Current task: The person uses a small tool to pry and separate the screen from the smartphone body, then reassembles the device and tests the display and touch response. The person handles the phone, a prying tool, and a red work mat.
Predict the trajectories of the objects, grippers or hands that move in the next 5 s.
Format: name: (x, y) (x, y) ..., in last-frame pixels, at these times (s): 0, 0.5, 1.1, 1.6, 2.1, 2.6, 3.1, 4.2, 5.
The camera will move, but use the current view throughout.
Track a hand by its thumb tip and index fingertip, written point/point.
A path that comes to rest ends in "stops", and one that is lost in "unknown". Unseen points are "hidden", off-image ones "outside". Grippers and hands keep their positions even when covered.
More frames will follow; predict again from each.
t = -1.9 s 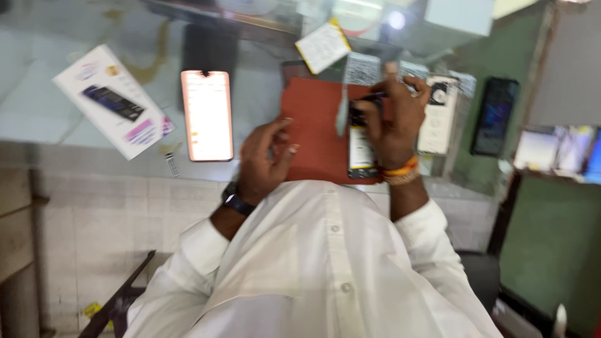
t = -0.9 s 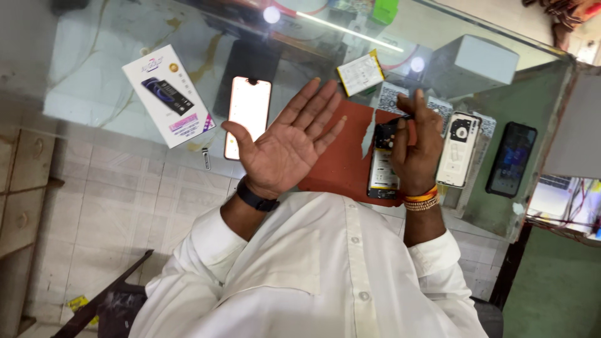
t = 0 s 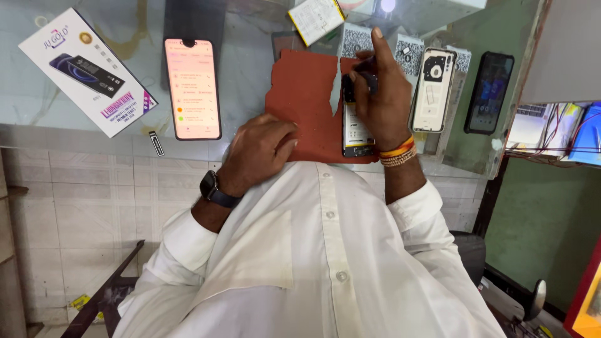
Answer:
small black and blue screwdriver: (366, 79) (343, 121) (347, 120) (420, 89) (416, 84) (396, 82) (394, 85) (395, 78) (383, 86)
left hand: (294, 142)/(295, 131) (290, 139)/(291, 131) (286, 142)/(287, 136) (286, 139)/(290, 136) (287, 131)/(291, 126) (283, 129)/(289, 125) (287, 131)/(291, 127) (309, 138)/(309, 101) (241, 239)/(300, 205)
right hand: (359, 69)/(381, 32) (332, 129)/(357, 96) (335, 126)/(370, 95) (403, 88)/(461, 74) (401, 83)/(461, 66) (379, 84)/(433, 61) (378, 90)/(429, 66) (384, 79)/(411, 50) (369, 85)/(396, 53)

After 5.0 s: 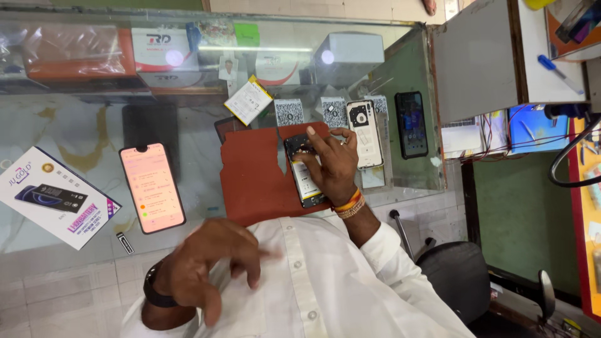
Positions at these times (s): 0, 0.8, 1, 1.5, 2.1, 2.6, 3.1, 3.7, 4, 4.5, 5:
small black and blue screwdriver: (310, 150) (310, 142) (309, 141) (311, 146) (314, 152) (280, 184) (289, 178) (349, 132) (349, 129) stops
left hand: (204, 314)/(258, 269) (258, 205)/(252, 206) (257, 205)/(251, 207) (170, 191)/(95, 170) (253, 230)/(242, 215) (256, 236)/(240, 229) (254, 232)/(241, 225) (261, 211)/(252, 208) stops
right hand: (301, 150)/(309, 127) (305, 144)/(310, 117) (307, 144)/(313, 114) (304, 146)/(305, 129) (302, 163)/(328, 131) (274, 193)/(281, 157) (283, 185)/(301, 146) (337, 131)/(379, 112) (335, 128)/(375, 108) (331, 127)/(369, 106) (330, 128)/(368, 106)

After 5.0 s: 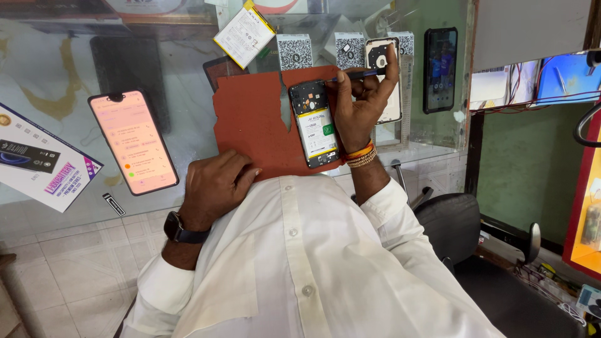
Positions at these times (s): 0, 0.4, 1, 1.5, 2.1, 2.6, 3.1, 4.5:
small black and blue screwdriver: (360, 74) (342, 80) (339, 71) (338, 77) (338, 64) (343, 79) (333, 75) (340, 88)
left hand: (257, 169)/(247, 168) (257, 169)/(247, 169) (255, 168)/(246, 168) (253, 169)/(245, 171) (250, 167)/(242, 171) (251, 167)/(243, 172) (251, 168)/(242, 171) (245, 162)/(239, 162)
right hand: (341, 75)/(391, 47) (333, 79)/(360, 51) (329, 75)/(342, 44) (319, 78)/(343, 43) (328, 72)/(350, 39) (325, 76)/(346, 46) (323, 78)/(348, 40) (325, 92)/(372, 57)

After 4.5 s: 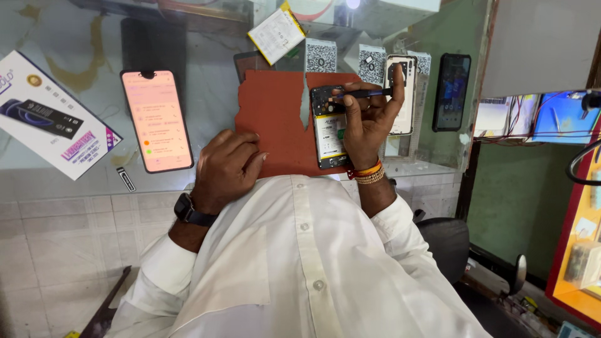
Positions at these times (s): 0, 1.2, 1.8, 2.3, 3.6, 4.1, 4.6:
small black and blue screwdriver: (362, 93) (352, 92) (345, 95) (337, 94) (329, 106) (364, 107) (395, 107)
left hand: (262, 153)/(255, 152) (310, 156)/(310, 108) (308, 157)/(304, 124) (309, 153)/(309, 119) (240, 298)/(209, 295) unknown
right hand: (347, 96)/(397, 67) (340, 95)/(381, 63) (335, 99)/(370, 68) (335, 95)/(343, 65) (317, 108)/(336, 76) (330, 109)/(338, 84) (386, 112)/(398, 112)

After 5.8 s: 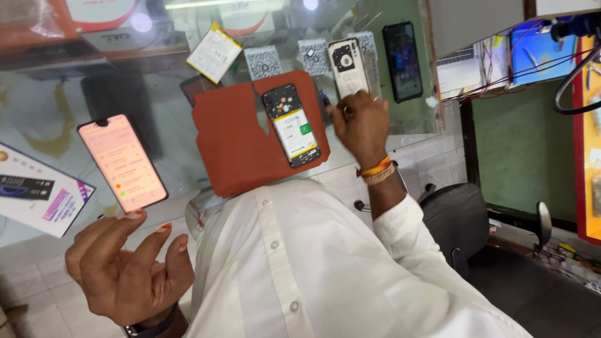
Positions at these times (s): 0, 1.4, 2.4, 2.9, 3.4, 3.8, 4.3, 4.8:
small black and blue screwdriver: (328, 103) (337, 96) (281, 137) (293, 141) (305, 134) (312, 112) (300, 105) (284, 104)
left hand: (181, 227)/(164, 226) (251, 148)/(257, 142) (252, 120)/(260, 119) (258, 133)/(263, 133) (267, 142)/(272, 142) (229, 125)/(244, 126) (229, 134)/(231, 130) (260, 161)/(259, 150)
right hand: (332, 106)/(341, 107) (343, 120)/(351, 119) (307, 149)/(316, 143) (316, 151)/(321, 141) (320, 145)/(337, 120) (329, 121)/(350, 96) (314, 112)/(332, 87) (298, 110)/(302, 86)

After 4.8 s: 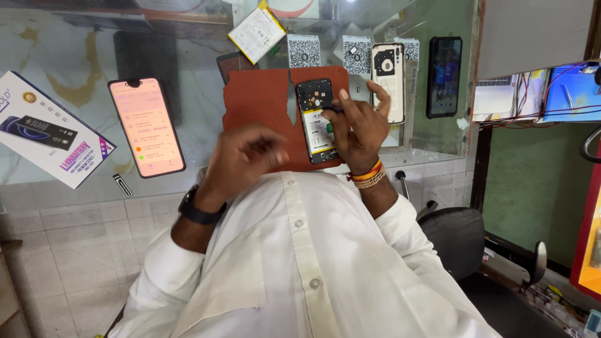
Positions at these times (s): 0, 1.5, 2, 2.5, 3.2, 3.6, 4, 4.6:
small black and blue screwdriver: (335, 109) (303, 120) (292, 131) (346, 123) (414, 125) stops
small white SIM tray: (390, 88) (390, 88) (390, 88) (390, 88) (390, 88) (384, 93) (339, 106) (336, 109)
left hand: (284, 154)/(284, 143) outside outside outside/(230, 259) (293, 258)/(303, 207) (291, 252)/(303, 207) (291, 250)/(302, 207) (287, 228)/(297, 197)
right hand: (332, 110)/(343, 87) (319, 102)/(335, 73) (312, 105)/(328, 79) (336, 110)/(353, 99) (388, 99)/(393, 99) (384, 93)/(390, 94) (344, 110)/(351, 110) (403, 101)/(406, 102)

